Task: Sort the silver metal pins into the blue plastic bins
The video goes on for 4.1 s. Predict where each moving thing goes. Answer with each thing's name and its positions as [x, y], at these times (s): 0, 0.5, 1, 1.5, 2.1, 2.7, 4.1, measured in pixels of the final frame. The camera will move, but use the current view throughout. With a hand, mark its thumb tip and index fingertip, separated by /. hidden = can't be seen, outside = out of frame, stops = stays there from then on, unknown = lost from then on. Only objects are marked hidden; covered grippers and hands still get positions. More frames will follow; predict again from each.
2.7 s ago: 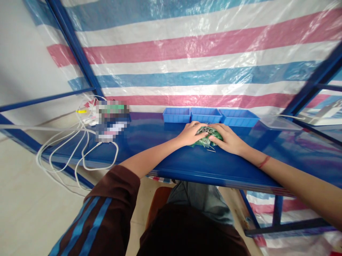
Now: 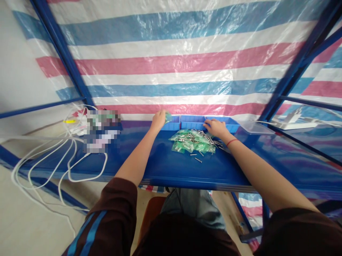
small green plastic packet: hidden [169, 134] [174, 122] [190, 121] [189, 120] [194, 123] [194, 121]
left hand: [166, 111]/[170, 115] [174, 126]/[171, 125] [177, 113]/[175, 122] [189, 116]/[188, 122] [192, 119]/[192, 117] [193, 124]/[197, 120] [194, 122]/[193, 122]
right hand: [204, 124]/[204, 123] [206, 127]/[205, 124] [197, 123]/[197, 118] [188, 126]/[193, 129] [203, 117]/[200, 113] [195, 125]/[195, 118] [194, 125]/[196, 124]

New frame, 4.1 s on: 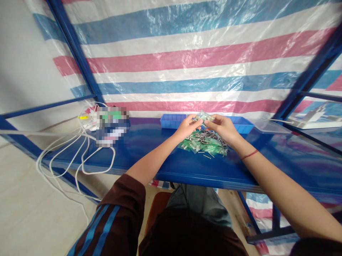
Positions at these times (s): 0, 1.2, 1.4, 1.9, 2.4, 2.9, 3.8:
small green plastic packet: [203, 118] [200, 117] [178, 108] hidden hidden hidden hidden
small green plastic packet: hidden hidden hidden [214, 139] [205, 126] [203, 119] [207, 122]
left hand: [203, 119]/[201, 119] [197, 117]/[198, 116] [176, 108]/[177, 106] [178, 116]/[177, 115] [212, 129]/[209, 124] [207, 120]/[205, 121] [203, 123]/[208, 122]
right hand: [203, 122]/[205, 121] [204, 123]/[205, 112] [206, 124]/[206, 114] [208, 146]/[204, 138] [209, 121]/[206, 122] [205, 125]/[207, 122] [211, 114]/[208, 120]

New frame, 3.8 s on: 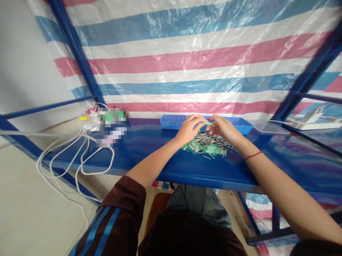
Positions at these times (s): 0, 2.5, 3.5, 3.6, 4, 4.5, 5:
small green plastic packet: hidden [215, 140] [199, 128] [199, 128] [198, 124] [200, 124] [171, 112]
left hand: [203, 124]/[208, 123] [218, 126]/[221, 114] [200, 119]/[201, 125] [201, 120]/[201, 126] [198, 121]/[196, 124] [197, 126]/[201, 123] [172, 114]/[171, 111]
right hand: [210, 115]/[208, 121] [214, 148]/[206, 146] [203, 127]/[200, 125] [203, 127]/[199, 126] [209, 120]/[203, 119] [204, 123]/[205, 121] [197, 137]/[196, 138]

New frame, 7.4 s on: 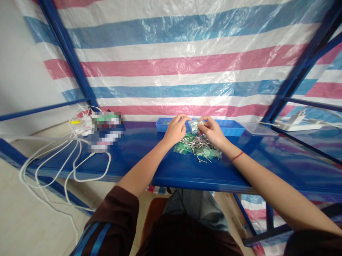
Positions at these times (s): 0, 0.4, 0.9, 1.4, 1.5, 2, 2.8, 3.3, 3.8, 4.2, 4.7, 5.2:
small green plastic packet: [194, 126] [176, 121] hidden hidden hidden hidden hidden hidden hidden hidden hidden hidden
small green plastic packet: hidden hidden hidden [184, 135] [184, 133] [191, 127] [191, 123] [193, 127] hidden hidden hidden hidden
small green plastic packet: hidden hidden hidden hidden hidden hidden hidden hidden hidden [208, 146] [199, 130] [197, 126]
left hand: [183, 126]/[190, 121] [169, 122]/[175, 118] [192, 135]/[193, 133] [186, 136]/[188, 133] [186, 136]/[188, 133] [193, 125]/[193, 123] [192, 125]/[191, 122] [190, 125]/[191, 121] [174, 121]/[172, 121] [193, 126]/[194, 127] [202, 133]/[201, 130] [192, 129]/[201, 124]
right hand: [196, 124]/[199, 121] [182, 116]/[182, 112] [205, 123]/[202, 123] [197, 131]/[195, 134] [198, 131]/[195, 134] [190, 131]/[192, 133] [199, 120]/[194, 123] [195, 125]/[198, 120] [201, 132]/[201, 131] [206, 154]/[205, 152] [202, 126]/[205, 134] [200, 125]/[202, 129]

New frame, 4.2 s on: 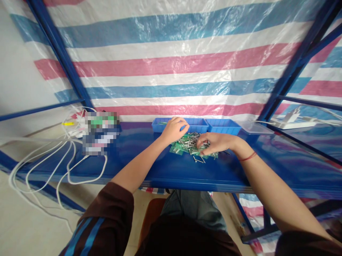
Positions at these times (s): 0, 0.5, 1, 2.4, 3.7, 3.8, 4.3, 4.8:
small green plastic packet: [204, 146] [195, 129] [193, 126] hidden hidden hidden hidden hidden
small green plastic packet: hidden hidden hidden [208, 146] [193, 121] [189, 123] [165, 112] hidden
left hand: [189, 125]/[190, 127] [198, 133]/[197, 130] [188, 128]/[196, 123] [179, 124]/[180, 122] [187, 118]/[193, 131] [184, 115]/[194, 128] [166, 115]/[167, 111] [176, 122]/[176, 118]
right hand: [202, 153]/[201, 151] [197, 125]/[201, 133] [196, 124]/[198, 129] [206, 152]/[205, 153] [198, 124]/[194, 121] [194, 127]/[189, 124] [214, 120]/[213, 121] [212, 128]/[217, 128]

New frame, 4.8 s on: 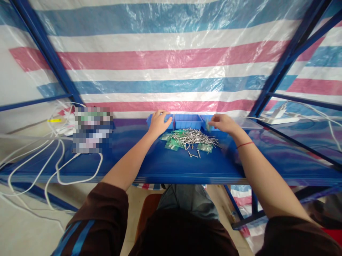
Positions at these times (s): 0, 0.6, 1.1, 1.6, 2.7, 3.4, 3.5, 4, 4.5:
small green plastic packet: [209, 125] [189, 122] [190, 115] [157, 110] hidden hidden hidden hidden hidden
small green plastic packet: [205, 148] [205, 148] [205, 148] [205, 148] [206, 136] [190, 127] [190, 128] [186, 121] hidden
silver metal pin: hidden hidden hidden hidden [216, 164] [216, 164] [216, 164] [216, 164] [208, 154]
left hand: [171, 119]/[171, 114] [186, 122]/[187, 121] [181, 113]/[185, 120] [154, 110]/[154, 109] [185, 126]/[185, 122] [189, 128]/[191, 126] [189, 129]/[192, 125] [184, 117]/[184, 115] [166, 118]/[164, 117]
right hand: [206, 124]/[211, 124] [193, 114]/[193, 125] [196, 117]/[197, 117] [201, 117]/[197, 115] [206, 132]/[211, 136] [191, 119]/[191, 129] [191, 120]/[192, 127] [193, 124]/[186, 119] [209, 154]/[209, 156]

